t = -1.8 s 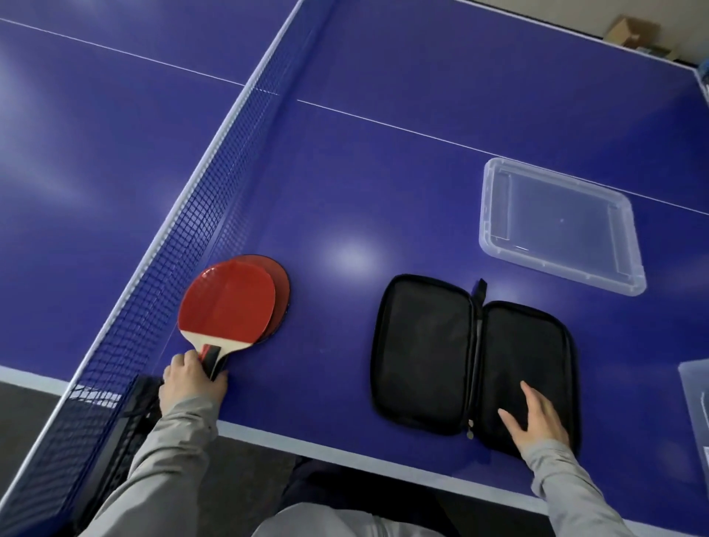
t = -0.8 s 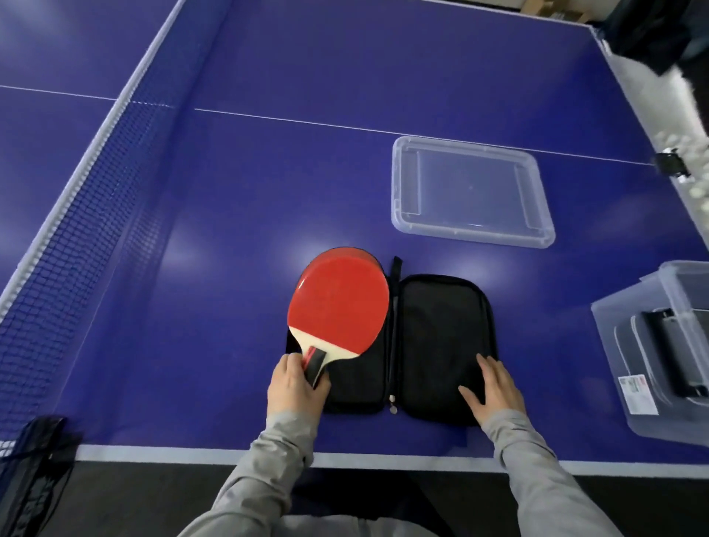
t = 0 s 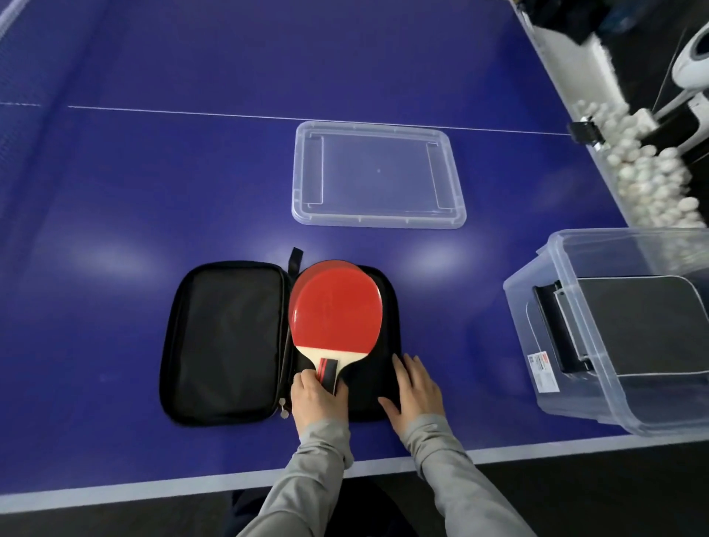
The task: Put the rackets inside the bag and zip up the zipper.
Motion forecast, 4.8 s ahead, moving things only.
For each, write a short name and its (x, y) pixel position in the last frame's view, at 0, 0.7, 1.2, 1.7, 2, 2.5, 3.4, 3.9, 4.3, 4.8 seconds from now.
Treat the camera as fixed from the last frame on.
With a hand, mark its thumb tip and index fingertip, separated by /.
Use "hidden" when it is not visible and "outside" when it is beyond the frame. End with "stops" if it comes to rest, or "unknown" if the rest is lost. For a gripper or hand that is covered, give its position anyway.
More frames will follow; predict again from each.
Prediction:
pair of red table tennis rackets: (335, 321) (344, 323) (348, 327) (337, 323) (338, 326) (342, 327) (349, 325) (349, 325) (349, 325) hidden
gray zippered racket bag: (280, 343) (280, 343) (280, 343) (280, 343) (280, 343) (280, 343) (280, 343) (289, 337) (314, 337) (346, 334)
left hand: (342, 381)/(324, 386) (354, 385)/(338, 388) (362, 379)/(334, 383) (353, 369)/(327, 375) (333, 361)/(310, 356) (317, 335)/(298, 319) (239, 339)/(209, 322) (179, 376)/(157, 346) (256, 403)/(253, 356) (354, 393)/(341, 356)
right hand: (382, 391)/(397, 351) (381, 392)/(396, 352) (382, 392)/(397, 352) (382, 392)/(396, 352) (383, 376)/(400, 342) (371, 336)/(384, 307) (396, 348)/(412, 327) (399, 386)/(406, 352) (393, 351)/(406, 329) (374, 342)/(396, 315)

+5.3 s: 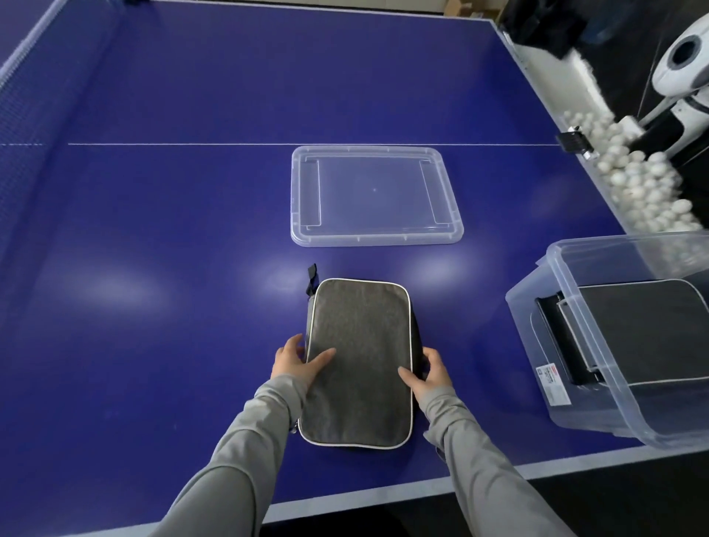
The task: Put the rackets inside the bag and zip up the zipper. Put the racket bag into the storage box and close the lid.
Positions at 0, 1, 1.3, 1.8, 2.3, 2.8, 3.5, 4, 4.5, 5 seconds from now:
gray zippered racket bag: (359, 362) (354, 365) (316, 327) (298, 301) (295, 307) (286, 315) (309, 340) (316, 358) (301, 382) (303, 395)
left hand: (333, 352)/(299, 335) (331, 350)/(291, 331) (292, 322)/(250, 331) (287, 302)/(246, 329) (285, 304)/(243, 330) (270, 310)/(225, 335) (274, 329)/(249, 309) (290, 356)/(274, 298) (289, 370)/(291, 304) (304, 371)/(324, 307)
right hand: (398, 373)/(413, 354) (397, 354)/(404, 324) (387, 371)/(403, 361) (338, 372)/(360, 373) (352, 383)/(359, 376) (359, 388)/(363, 394) (405, 344)/(409, 346) (414, 297)/(413, 296) (398, 287)/(398, 285) (371, 287)/(369, 285)

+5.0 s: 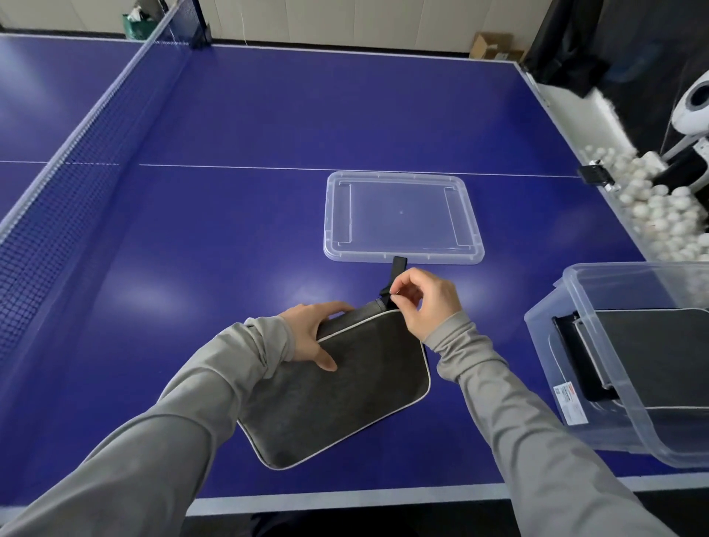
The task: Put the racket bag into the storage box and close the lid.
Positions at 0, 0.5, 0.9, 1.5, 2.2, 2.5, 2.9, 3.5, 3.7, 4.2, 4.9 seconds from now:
gray zippered racket bag: (338, 382) (351, 364) (374, 360) (450, 296) outside outside outside (696, 348) (683, 345) (674, 351) (681, 353)
left hand: (336, 366)/(356, 311) (330, 353)/(325, 307) (339, 341)/(332, 313) (406, 296)/(395, 287) outside/(693, 344) outside/(672, 307) (686, 347)/(643, 296) (647, 371)/(595, 332) (636, 366)/(588, 330) (633, 375)/(583, 338) (640, 372)/(590, 340)
right hand: (399, 295)/(397, 292) (411, 312)/(433, 280) (412, 351)/(425, 326) (561, 316)/(580, 289) outside outside outside outside outside outside outside

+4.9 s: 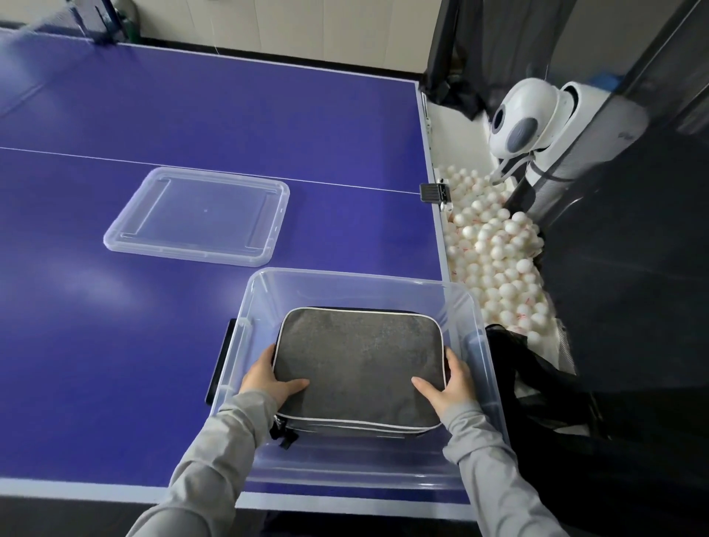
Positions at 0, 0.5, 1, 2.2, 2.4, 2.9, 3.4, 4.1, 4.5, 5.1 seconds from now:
clear plastic box lid: (202, 214) (202, 214) (202, 214) (203, 214) (205, 216) (190, 203) (172, 197) (307, 292) (352, 351) (361, 372)
left hand: (307, 383)/(284, 347) (287, 326)/(273, 283) (130, 263)/(115, 228) (142, 215)/(121, 210) (150, 221)/(126, 213) (134, 211)/(103, 199) (99, 204)/(66, 187) (224, 305)/(177, 281) (269, 375)/(221, 351) (277, 395)/(233, 366)
right hand: (412, 382)/(437, 350) (361, 326)/(378, 287) (243, 265)/(265, 234) (261, 231)/(285, 227) (258, 236)/(286, 227) (249, 220)/(276, 208) (247, 220)/(281, 204) (407, 314)/(442, 289) (458, 380)/(491, 349) (463, 409)/(497, 382)

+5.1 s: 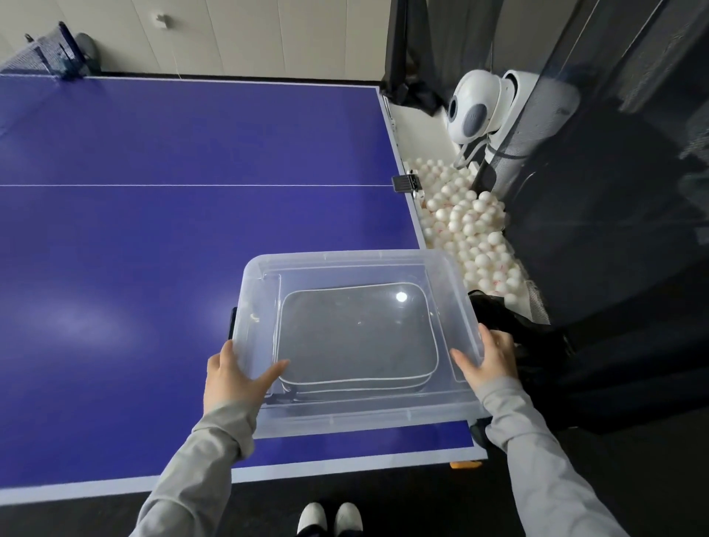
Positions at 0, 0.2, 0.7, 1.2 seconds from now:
left hand: (286, 363)/(242, 346) (274, 354)/(222, 334) (274, 356)/(237, 347) (270, 357)/(239, 350)
right hand: (452, 356)/(478, 329) (453, 355)/(479, 328) (451, 337)/(483, 332) (451, 339)/(478, 332)

